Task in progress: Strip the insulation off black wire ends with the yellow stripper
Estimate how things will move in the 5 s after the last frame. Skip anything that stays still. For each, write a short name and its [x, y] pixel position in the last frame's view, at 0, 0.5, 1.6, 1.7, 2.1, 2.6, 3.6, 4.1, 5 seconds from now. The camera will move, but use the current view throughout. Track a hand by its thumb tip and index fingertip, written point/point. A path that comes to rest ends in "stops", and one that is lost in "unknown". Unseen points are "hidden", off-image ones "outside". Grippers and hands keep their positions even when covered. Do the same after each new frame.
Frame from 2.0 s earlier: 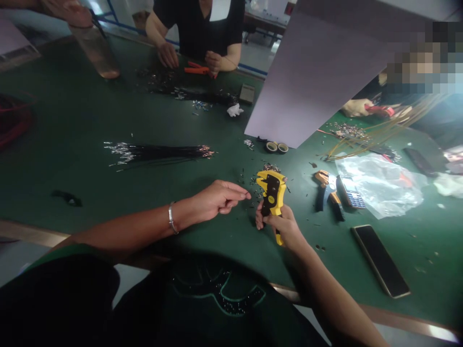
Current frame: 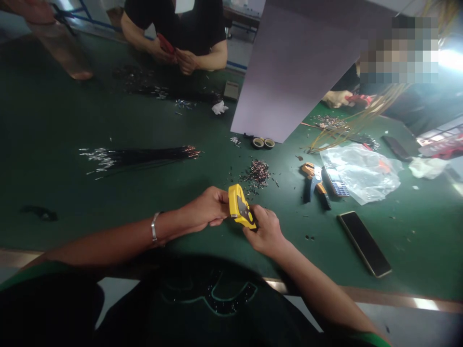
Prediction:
yellow and black wire stripper: [243, 211] [241, 209] [257, 196] [257, 196] [255, 200] [250, 199] [258, 204] [253, 207] [254, 209]
short black wire: hidden hidden [240, 204] [240, 202] [241, 203] [240, 202] [231, 185] [230, 187] [229, 189]
left hand: [243, 217]/[241, 216] [236, 214]/[236, 214] [238, 205]/[241, 207] [237, 203]/[241, 205] [239, 203]/[241, 206] [241, 202]/[241, 205] [226, 187]/[230, 191] [226, 188]/[228, 196] [226, 190]/[226, 199]
right hand: [247, 224]/[247, 219] [245, 220]/[244, 217] [246, 209]/[249, 209] [246, 210]/[249, 208] [243, 217]/[244, 209] [242, 219]/[242, 210] [250, 225]/[242, 212] [247, 230]/[238, 218] [246, 231]/[240, 223]

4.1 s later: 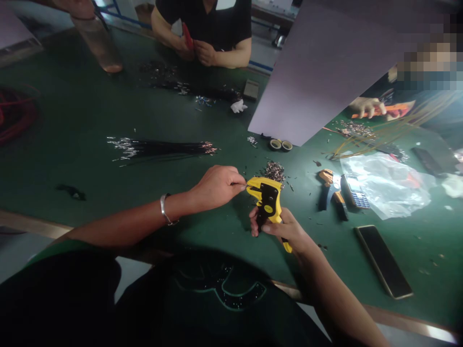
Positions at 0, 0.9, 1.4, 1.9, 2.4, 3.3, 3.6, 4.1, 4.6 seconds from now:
right hand: [262, 229]/[252, 216] [260, 230]/[254, 221] [256, 231]/[255, 226] [253, 232]/[254, 226] [254, 231]/[255, 226] [263, 233]/[256, 221] [264, 233]/[255, 220] [262, 233]/[255, 222] [259, 231]/[257, 224]

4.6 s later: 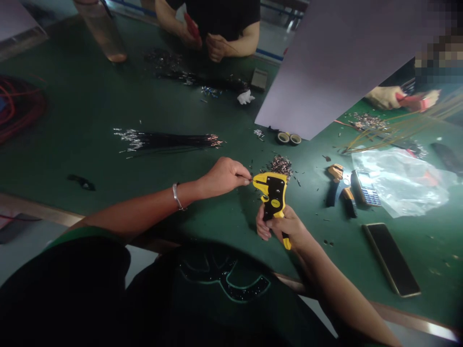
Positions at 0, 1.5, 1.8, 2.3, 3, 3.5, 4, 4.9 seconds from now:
yellow and black wire stripper: [276, 202] [274, 204] [271, 204] [273, 204] [274, 193] [265, 190] [263, 190] [272, 188]
right hand: [265, 225]/[262, 218] [268, 230]/[263, 222] [266, 230]/[262, 224] [264, 228]/[264, 223] [264, 214]/[260, 199] [256, 214]/[251, 198] [250, 209]/[246, 200] [257, 206]/[253, 194]

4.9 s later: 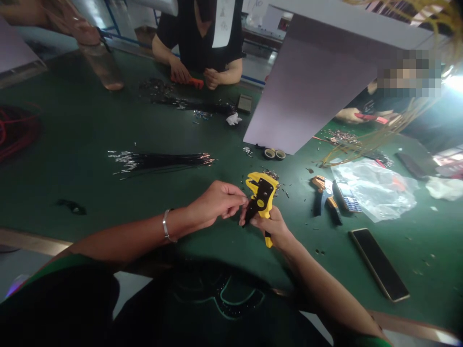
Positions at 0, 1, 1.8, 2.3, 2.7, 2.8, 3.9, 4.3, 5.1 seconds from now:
yellow and black wire stripper: [262, 202] [254, 208] [250, 208] [247, 211] [246, 212] [246, 212] [246, 210] [249, 205] [251, 205]
left hand: [247, 200]/[247, 207] [248, 210]/[251, 212] [252, 211]/[254, 215] [253, 216]/[247, 218] [257, 217]/[248, 217] [255, 217]/[246, 216] [247, 213]/[241, 215] [250, 208]/[247, 212] [244, 208]/[246, 210]
right hand: [250, 221]/[245, 209] [251, 222]/[250, 216] [252, 224]/[254, 220] [251, 223]/[250, 218] [250, 224]/[250, 219] [250, 224]/[250, 219] [249, 223]/[249, 218] [250, 221]/[251, 220] [250, 224]/[247, 218]

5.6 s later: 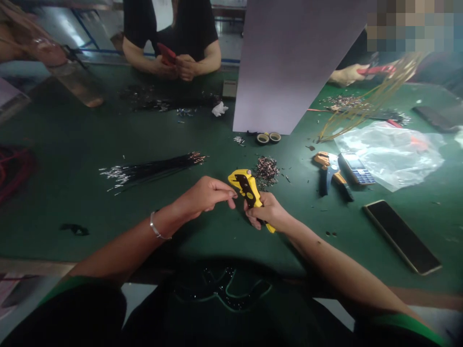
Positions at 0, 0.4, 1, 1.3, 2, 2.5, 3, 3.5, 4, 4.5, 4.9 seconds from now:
yellow and black wire stripper: [250, 195] [256, 193] [251, 194] [249, 196] [243, 196] [245, 196] [247, 196] [266, 185] [265, 185] [256, 196] [239, 211]
short black wire: [235, 195] [239, 191] [241, 193] [241, 189] [235, 191] [236, 193] [237, 192] [231, 179] [228, 180] [228, 184] [231, 193]
left hand: [237, 195]/[240, 200] [234, 194]/[243, 190] [242, 194]/[248, 195] [244, 189]/[245, 195] [240, 193]/[236, 199] [240, 194]/[235, 200] [239, 193]/[234, 199] [233, 183]/[231, 186] [233, 185]/[232, 189] [233, 188]/[233, 193] [237, 197]/[234, 202]
right hand: [251, 215]/[249, 209] [252, 215]/[250, 209] [249, 218]/[248, 212] [245, 217]/[244, 211] [242, 217]/[240, 211] [244, 217]/[242, 210] [248, 216]/[244, 209] [257, 207]/[255, 198] [257, 196]/[254, 195] [248, 206]/[253, 205] [240, 219]/[246, 211]

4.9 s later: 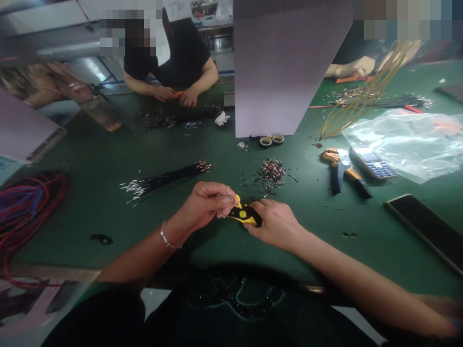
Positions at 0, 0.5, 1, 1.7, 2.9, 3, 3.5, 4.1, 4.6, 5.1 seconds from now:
short black wire: [231, 197] [243, 207] [250, 213] [243, 201] [254, 216] [254, 216] [251, 212] [252, 209] [250, 210] [250, 213]
left hand: [236, 200]/[235, 205] [243, 210]/[244, 214] [248, 219]/[251, 222] [230, 201]/[243, 198] [253, 222]/[237, 232] [254, 222]/[236, 231] [252, 220]/[236, 232] [249, 216]/[252, 219] [251, 219]/[255, 221] [247, 216]/[250, 223]
right hand: [247, 222]/[253, 215] [250, 216]/[247, 209] [253, 215]/[250, 217] [262, 206]/[256, 209] [260, 213]/[253, 217] [260, 213]/[254, 218] [259, 212]/[256, 216] [258, 211]/[259, 211] [255, 212]/[257, 211] [257, 215]/[252, 217]

